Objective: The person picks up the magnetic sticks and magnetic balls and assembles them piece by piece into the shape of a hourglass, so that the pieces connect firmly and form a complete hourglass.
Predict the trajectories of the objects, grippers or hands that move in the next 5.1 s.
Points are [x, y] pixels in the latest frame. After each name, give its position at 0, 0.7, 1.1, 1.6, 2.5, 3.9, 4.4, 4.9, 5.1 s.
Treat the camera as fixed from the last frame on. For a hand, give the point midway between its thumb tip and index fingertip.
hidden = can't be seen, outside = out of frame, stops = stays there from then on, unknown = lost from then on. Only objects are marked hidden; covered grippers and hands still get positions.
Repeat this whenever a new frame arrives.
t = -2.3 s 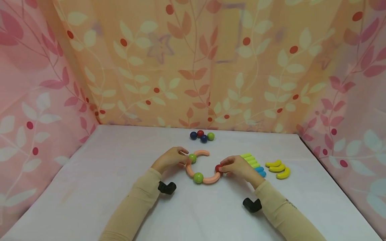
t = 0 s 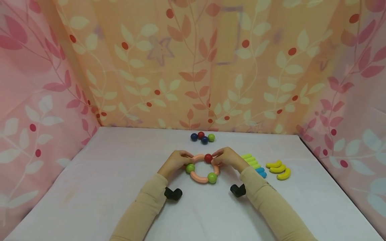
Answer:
lime green magnetic stick: [247, 157] [247, 157] [247, 157] [246, 157] [242, 153] [207, 151] [206, 151] [203, 151] [202, 150]
right hand: [211, 160] [227, 149] [248, 150] [246, 154] [242, 154] [206, 151] [213, 158] [214, 168] [217, 162]

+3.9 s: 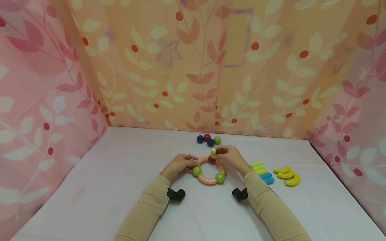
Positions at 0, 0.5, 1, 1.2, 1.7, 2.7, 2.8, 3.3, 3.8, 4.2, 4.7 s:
lime green magnetic stick: [256, 164] [256, 164] [256, 164] [256, 164] [256, 164] [255, 164] [254, 163] [252, 160] [244, 158] [227, 161] [222, 164]
right hand: [212, 154] [219, 161] [220, 171] [223, 165] [249, 155] [254, 161] [254, 160] [252, 162] [243, 159] [227, 162] [222, 165]

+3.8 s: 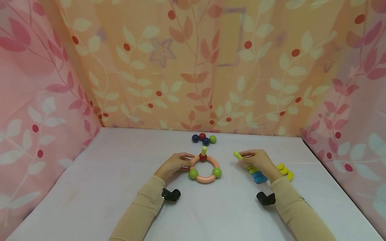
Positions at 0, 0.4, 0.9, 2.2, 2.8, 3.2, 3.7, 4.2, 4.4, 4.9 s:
lime green magnetic stick: [239, 157] [222, 160] [217, 163] [219, 160] stops
right hand: [238, 157] [222, 161] [217, 164] [221, 167] [231, 158] [250, 159] [253, 164] [252, 165] [251, 164] [249, 166]

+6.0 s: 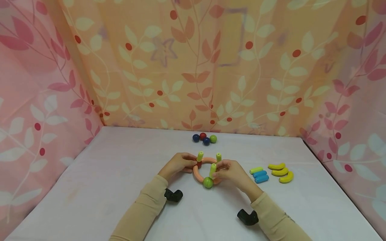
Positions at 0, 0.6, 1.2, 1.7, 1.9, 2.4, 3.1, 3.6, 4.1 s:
lime green magnetic stick: [200, 157] [199, 159] [203, 162] [204, 163] [204, 163] [206, 163] stops
left hand: [197, 162] [195, 165] [204, 162] [205, 164] [205, 162] [208, 160] [210, 162] stops
right hand: [213, 173] [213, 174] [217, 170] [217, 163] [218, 160] [214, 160] stops

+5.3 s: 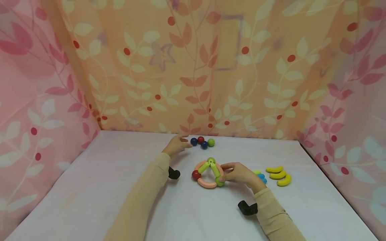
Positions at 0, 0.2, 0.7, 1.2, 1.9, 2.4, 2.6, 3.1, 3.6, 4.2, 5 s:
dark blue magnetic ball: [194, 142] [194, 142] [193, 146] [198, 149] [210, 157] stops
left hand: [190, 141] [193, 140] [195, 147] [200, 149] [211, 156] [212, 160] [207, 161] [198, 169] stops
right hand: [219, 174] [219, 175] [219, 174] [219, 175] [219, 174] [219, 174] [219, 174] [219, 174] [232, 163] [255, 166] [249, 171]

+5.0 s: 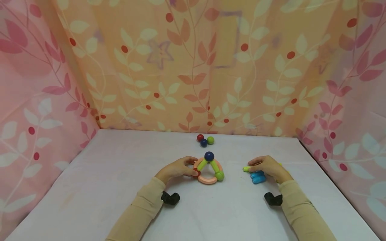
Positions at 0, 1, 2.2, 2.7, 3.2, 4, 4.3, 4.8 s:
lime green magnetic stick: [249, 169] [221, 146] [205, 146] stops
right hand: [248, 168] [221, 144] [210, 144] [237, 154] [248, 161] [255, 171] [251, 173] [249, 174]

